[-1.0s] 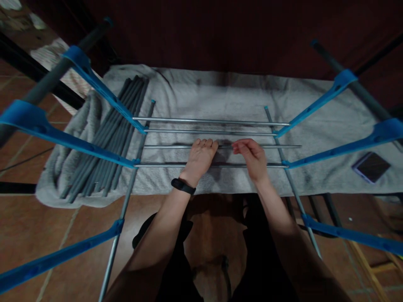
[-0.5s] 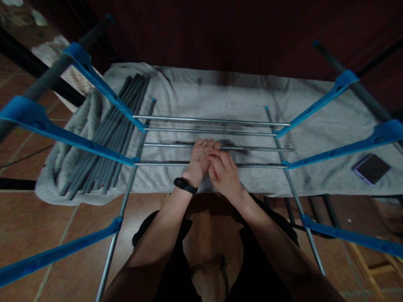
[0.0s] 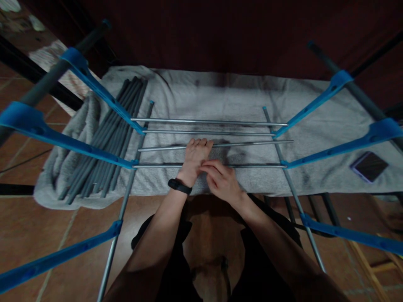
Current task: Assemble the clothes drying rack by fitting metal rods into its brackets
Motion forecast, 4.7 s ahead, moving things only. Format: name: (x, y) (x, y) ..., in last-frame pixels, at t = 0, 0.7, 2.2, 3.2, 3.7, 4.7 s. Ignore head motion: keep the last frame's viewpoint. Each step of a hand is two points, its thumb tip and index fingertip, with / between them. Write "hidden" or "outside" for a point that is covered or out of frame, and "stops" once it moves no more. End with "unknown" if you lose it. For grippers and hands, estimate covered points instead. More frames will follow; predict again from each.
silver-gray metal rod: (216, 145) (208, 146) (216, 145) (216, 142) (209, 141) (211, 138)
left hand: (208, 149)/(211, 148) (191, 150)/(199, 147) (175, 147)/(180, 146) (145, 134)/(132, 131) (153, 135)/(146, 134) (174, 131)/(175, 132)
right hand: (209, 174)/(198, 173) (257, 146)/(258, 142) (279, 143)/(279, 142) (280, 145)/(280, 144) (271, 147)/(273, 143) (270, 145)/(272, 142)

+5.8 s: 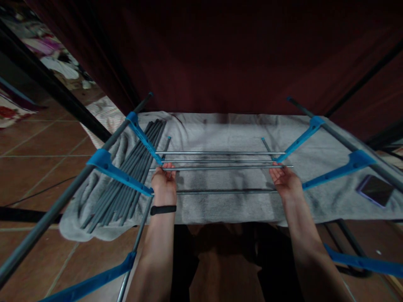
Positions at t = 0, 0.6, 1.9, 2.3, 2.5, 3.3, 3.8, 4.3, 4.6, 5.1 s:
left hand: (161, 168)/(163, 166) (157, 170)/(160, 167) (155, 172)/(159, 168) (152, 170)/(160, 169) (154, 170)/(161, 169) (151, 171)/(159, 169) (159, 170)/(163, 168) (169, 168)/(168, 166) (175, 170)/(171, 166) (172, 166)/(171, 165)
right hand: (283, 168)/(281, 165) (282, 168)/(280, 167) (283, 170)/(281, 168) (280, 171)/(280, 167) (282, 170)/(281, 168) (279, 171)/(280, 167) (278, 173)/(279, 169) stops

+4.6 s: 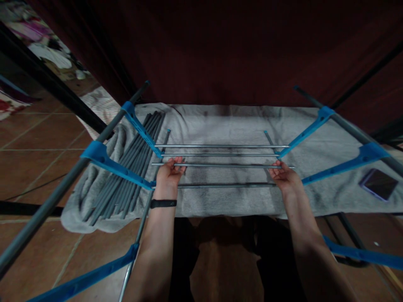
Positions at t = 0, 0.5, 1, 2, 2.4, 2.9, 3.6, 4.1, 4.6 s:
silver-gray metal rod: (223, 166) (220, 165) (221, 164) (214, 156) (212, 153) (204, 148) (184, 141) (175, 139) (175, 139)
left hand: (175, 164)/(171, 160) (172, 159)/(171, 159) (181, 160)/(179, 157) (193, 150)/(190, 150) (200, 149)/(196, 147) (206, 147)/(202, 145) (214, 150)/(211, 147) (207, 148)/(204, 142) (208, 149)/(204, 143)
right hand: (280, 165)/(282, 163) (277, 166)/(278, 161) (278, 165)/(279, 162) (279, 168)/(279, 164) (278, 169)/(277, 163) (272, 169)/(271, 163) (255, 169)/(256, 164) stops

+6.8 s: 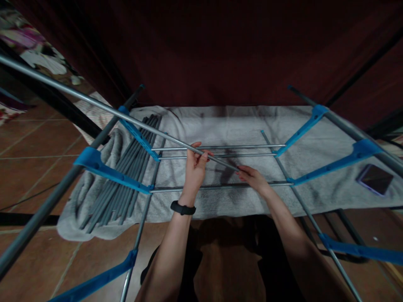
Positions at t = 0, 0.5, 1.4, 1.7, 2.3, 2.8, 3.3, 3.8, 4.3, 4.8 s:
silver-gray metal rod: (160, 133) (160, 131) (156, 118) (153, 110) (152, 105) (177, 95) (203, 92) (257, 104) (253, 131) (236, 147)
left hand: (209, 153)/(202, 146) (213, 155)/(206, 143) (208, 153)/(201, 139) (206, 152)/(199, 139) (204, 152)/(196, 136) (215, 157)/(209, 142) (212, 157)/(208, 142) (207, 157)/(210, 148) (203, 160)/(208, 152) (202, 164)/(208, 157)

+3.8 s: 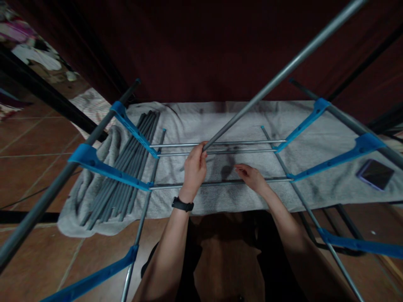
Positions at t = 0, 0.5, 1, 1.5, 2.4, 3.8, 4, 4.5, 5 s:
silver-gray metal rod: (257, 98) (253, 126) (236, 143) (229, 148) (220, 161) (218, 164) (218, 165) (216, 166) (214, 167)
left hand: (206, 153)/(209, 144) (202, 156)/(207, 148) (201, 161)/(207, 154) (199, 163)/(204, 156) (193, 167)/(198, 162) (205, 169)/(208, 167) (203, 169)/(206, 166) (205, 172)/(207, 167) (206, 171)/(208, 168)
right hand: (238, 171)/(233, 168) (241, 168)/(237, 165) (242, 168)/(239, 163) (243, 168)/(240, 162) (244, 165)/(246, 163) (261, 160)/(262, 158) stops

